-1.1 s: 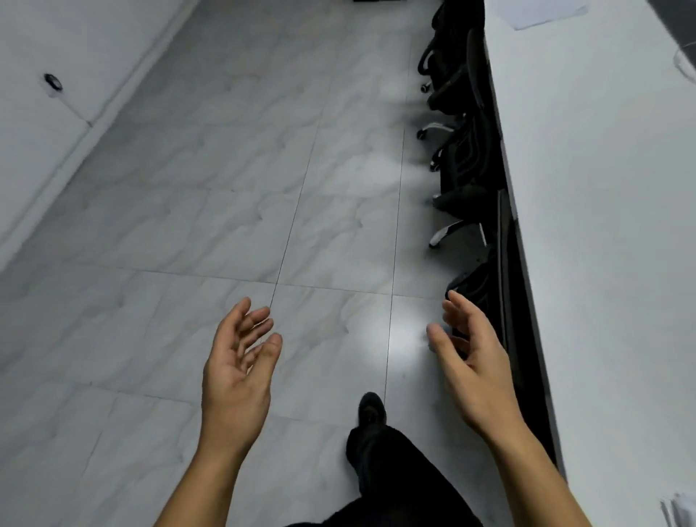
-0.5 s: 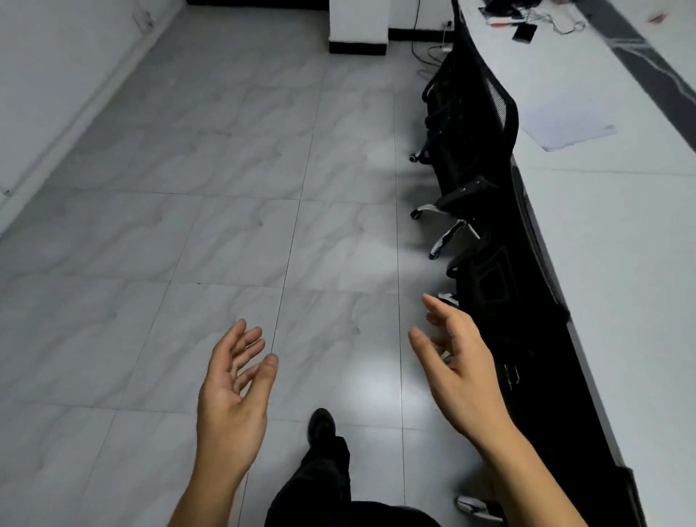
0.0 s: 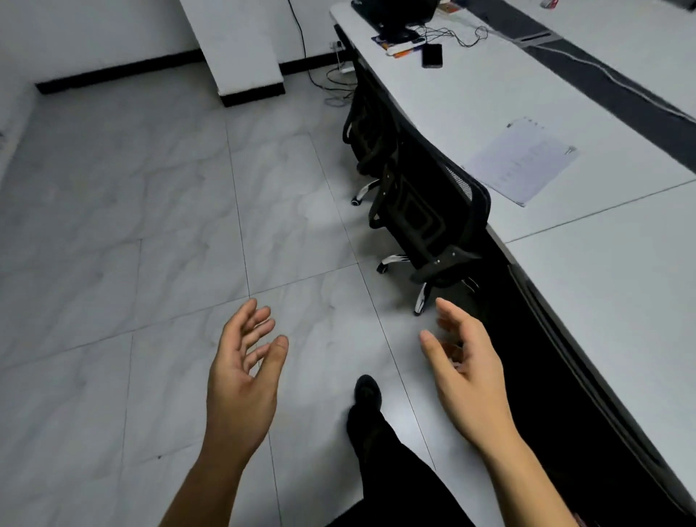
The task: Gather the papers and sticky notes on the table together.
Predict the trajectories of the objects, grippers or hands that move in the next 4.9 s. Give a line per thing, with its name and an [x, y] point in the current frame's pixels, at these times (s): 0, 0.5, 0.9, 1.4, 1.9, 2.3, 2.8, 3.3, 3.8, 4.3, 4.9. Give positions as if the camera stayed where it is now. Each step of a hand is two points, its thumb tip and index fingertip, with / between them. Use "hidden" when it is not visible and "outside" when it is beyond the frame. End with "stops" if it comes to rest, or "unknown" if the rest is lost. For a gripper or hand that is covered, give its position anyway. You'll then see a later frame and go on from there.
handwritten papers with yellow binder clip: [522, 161] [522, 161] [522, 161] [522, 161] [514, 170] [518, 184] [502, 161] [546, 66] [505, 127] [493, 391] hidden
sticky note pad with patterned backing: hidden [522, 124] [522, 124] [522, 124] [522, 124] [527, 133] [449, 143] [493, 37] [512, 40] [509, 193] outside
left hand: [279, 338]/[257, 299] [224, 119]/[210, 96] [302, 37]/[303, 17] [434, 50]/[445, 33] [473, 95]/[485, 89] [517, 134]/[548, 120] [440, 139]/[459, 140] [485, 26]/[509, 21] [489, 36]/[543, 22] [471, 197]/[557, 177] unknown
right hand: [425, 335]/[436, 300] [318, 107]/[327, 90] [378, 64]/[399, 55] [497, 119]/[522, 125] [495, 174]/[512, 203] [492, 182]/[494, 213] [484, 171]/[483, 180] [501, 95]/[514, 88] [407, 156]/[423, 156] [345, 379]/[365, 398] unknown

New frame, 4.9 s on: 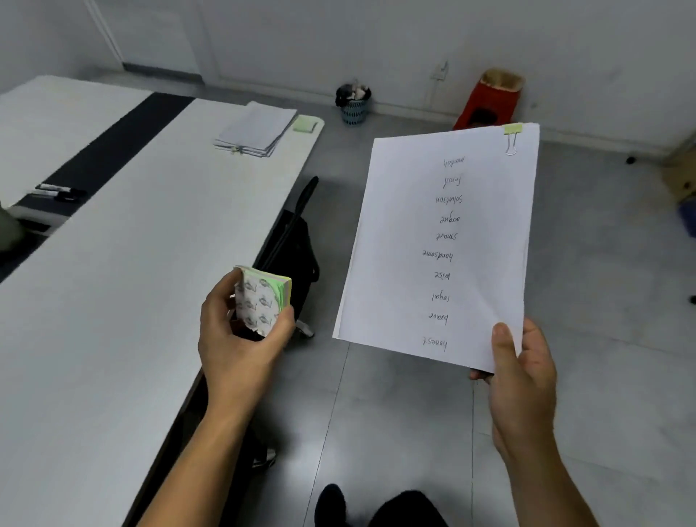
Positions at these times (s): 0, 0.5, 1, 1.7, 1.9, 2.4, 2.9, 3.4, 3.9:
handwritten papers with yellow binder clip: [440, 246] [465, 122] [423, 31] outside outside [271, 51] [263, 121] [259, 126] [260, 127]
sticky note pad with patterned backing: [262, 301] [364, 125] [352, 61] [327, 14] [322, 16] [303, 52] [302, 58] [296, 65] [301, 126]
left hand: [289, 311]/[243, 271] [378, 132]/[360, 105] [364, 59]/[346, 45] [338, 4]/outside [333, 3]/outside [304, 34]/[297, 41] [296, 46]/[298, 44] [288, 50]/[293, 59] [297, 113]/[291, 129]
right hand: [502, 326]/[497, 310] [502, 159]/[499, 149] [453, 58]/[451, 47] [380, 8]/[376, 2] [345, 3]/outside [276, 41]/[273, 42] [252, 99]/[249, 108] [249, 107]/[238, 111] [255, 107]/[243, 114]

